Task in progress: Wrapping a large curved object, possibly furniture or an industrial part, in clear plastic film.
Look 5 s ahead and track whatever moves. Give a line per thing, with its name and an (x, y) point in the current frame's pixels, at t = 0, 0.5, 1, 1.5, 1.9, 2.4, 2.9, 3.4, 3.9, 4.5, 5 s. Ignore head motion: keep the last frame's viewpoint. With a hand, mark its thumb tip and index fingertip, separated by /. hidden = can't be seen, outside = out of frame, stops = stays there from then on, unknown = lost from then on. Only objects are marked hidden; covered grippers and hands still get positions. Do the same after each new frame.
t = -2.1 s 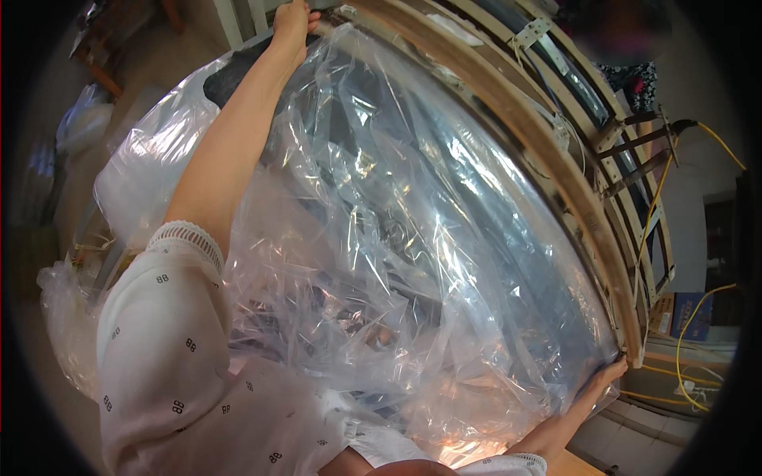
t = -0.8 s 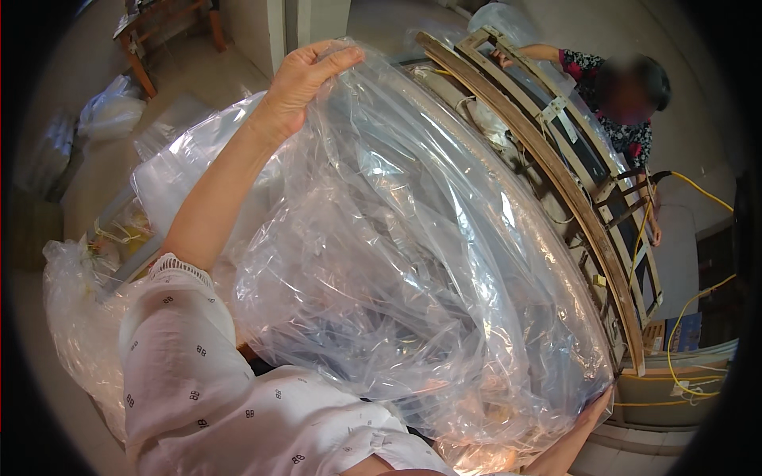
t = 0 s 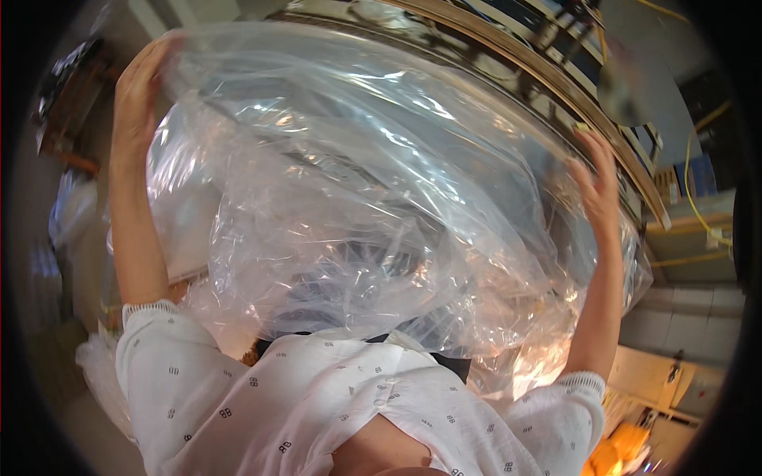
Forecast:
large clear plastic sheet: (375, 196) (416, 207) (445, 211) (453, 200) (440, 185) (436, 180) (415, 178) (401, 185) (464, 244) (436, 243) (436, 247)
left hand: (161, 50)/(173, 35) (172, 19)/(180, 11) (373, 30)/(370, 30) (350, 22)/(349, 23) (322, 20)/(319, 18) (343, 10)/(338, 17) (306, 27)/(312, 20) (273, 32)/(310, 37) (317, 192)/(319, 180) (300, 171)/(317, 183) (333, 202)/(332, 160)
right hand: (577, 161)/(582, 135) (617, 148)/(608, 144) (606, 182)/(605, 184) (615, 192)/(618, 205) (628, 201)/(623, 207) (631, 196)/(625, 199) (627, 227)/(627, 228) (612, 208)/(606, 205) (326, 229)/(308, 218) (349, 277)/(357, 269) (341, 268)/(347, 263)

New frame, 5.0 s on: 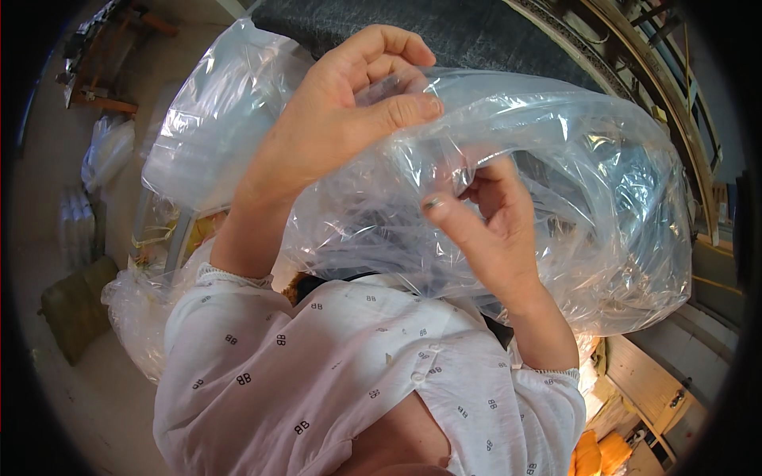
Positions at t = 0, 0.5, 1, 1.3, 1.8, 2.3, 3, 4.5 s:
large clear plastic sheet: (548, 184) (535, 167) (542, 170) (558, 183) (556, 193) (545, 184) (566, 197) (592, 259)
left hand: (433, 113)/(432, 68) (424, 90)/(417, 50) (439, 100)/(426, 49) (428, 138)/(423, 127) (428, 156)/(433, 161) (433, 138)/(439, 137) (444, 146)/(441, 107) (640, 210)/(634, 211)
right hand: (432, 194)/(439, 189) (454, 201)/(462, 205) (462, 212)/(472, 213) (459, 214)/(473, 215) (437, 207)/(444, 205) (450, 190)/(450, 190) (471, 196)/(477, 189) (711, 196)/(720, 196)

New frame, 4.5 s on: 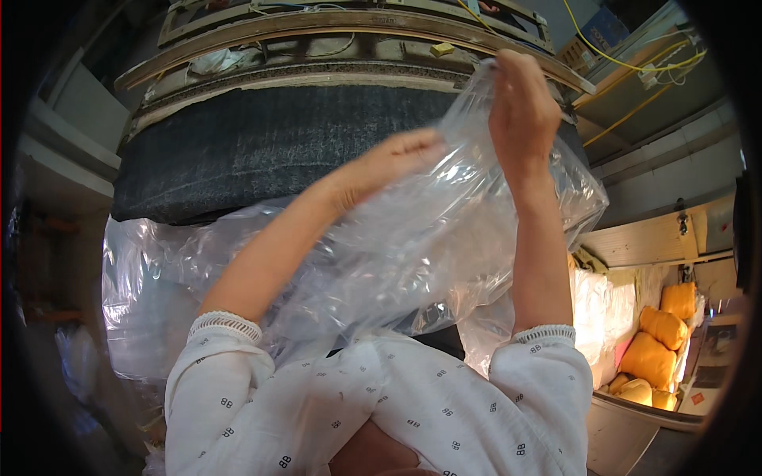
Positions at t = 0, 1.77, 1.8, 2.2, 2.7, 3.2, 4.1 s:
large clear plastic sheet: (423, 238) (402, 187) (403, 190) (412, 194) (394, 248) (395, 267) (412, 245)
left hand: (444, 157)/(446, 160) (367, 62)/(357, 76) (368, 64)/(358, 76) (352, 82)/(361, 71) (351, 197)/(355, 182) (373, 219)/(370, 215) (323, 183)/(348, 169)
right hand: (506, 70)/(510, 60) (488, 73)/(483, 78) (483, 71)/(480, 78) (474, 116)/(480, 105) (410, 229)/(419, 212) (401, 230)/(404, 227) (446, 230)/(446, 225)

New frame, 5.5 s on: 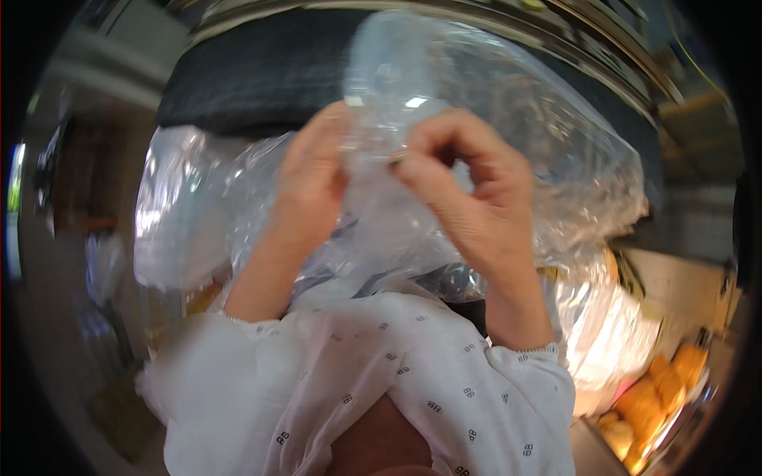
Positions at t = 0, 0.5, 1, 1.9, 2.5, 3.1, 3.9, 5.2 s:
large clear plastic sheet: (417, 173) (433, 155) (481, 161) (463, 164) (469, 157) (465, 152) (469, 154) (424, 147)
left hand: (315, 122)/(342, 125) (105, 96)/(103, 89) (384, 37)/(373, 35) (272, 71)/(271, 71) (278, 60)/(276, 65) (276, 63)/(274, 67) (276, 64)/(274, 66) (285, 7)/(280, 10)
right hand: (408, 164)/(420, 154) (551, 181)/(575, 154) (573, 150)/(590, 130) (597, 127)/(595, 109) (609, 105)/(611, 101) (590, 121)/(593, 103) (603, 122)/(606, 120) (605, 69)/(605, 71)

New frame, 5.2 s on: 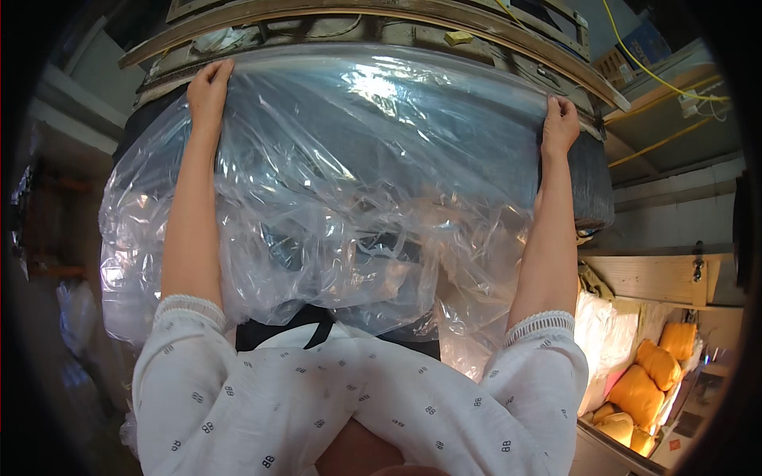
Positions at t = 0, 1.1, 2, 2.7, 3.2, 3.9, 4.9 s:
large clear plastic sheet: (363, 202) (359, 186) (377, 245) (452, 262) (492, 280) (395, 229) (240, 301)
thin clear plastic strip: hidden hidden hidden hidden (624, 179) (470, 88) hidden
left hand: (231, 64)/(227, 65) (221, 55)/(221, 58) (222, 285)/(221, 277) (612, 205)/(596, 193) (633, 189)/(623, 181) outside (220, 196)/(218, 190)
right hand: (552, 98)/(552, 100) (581, 107)/(578, 114) (498, 153)/(517, 129) (553, 217)/(557, 205) (620, 196)/(609, 187) (622, 186)/(616, 179) (260, 207)/(266, 188)

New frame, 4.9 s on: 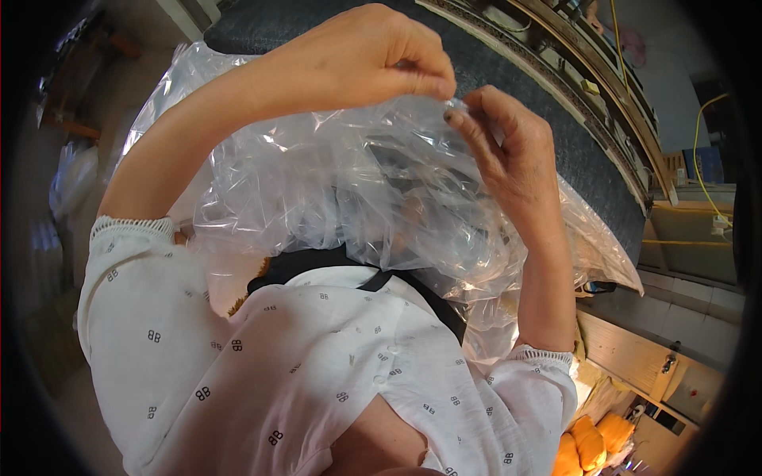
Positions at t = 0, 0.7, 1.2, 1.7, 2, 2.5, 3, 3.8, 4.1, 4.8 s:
large clear plastic sheet: (381, 202) (378, 149) (332, 144) (284, 132) (249, 141) (241, 143) (271, 159) (349, 166) (336, 158) (335, 164)
thin clear plastic strip: (452, 102) (102, 100) hidden hidden hidden hidden hidden hidden hidden hidden
thin clear plastic strip: hidden hidden hidden hidden hidden hidden hidden (639, 258) (626, 268) hidden
left hand: (441, 93)/(433, 86) (73, 86)/(74, 82) (161, 30)/(168, 35) outside outside outside outside (138, 27)/(137, 25) (139, 18)/(142, 11) (206, 152)/(204, 165)
right hand: (462, 125)/(472, 114) (607, 177)/(611, 173) (564, 162)/(564, 155) (492, 245)/(488, 234) outside outside outside (648, 333)/(646, 333) (622, 356)/(626, 349) (228, 216)/(226, 209)

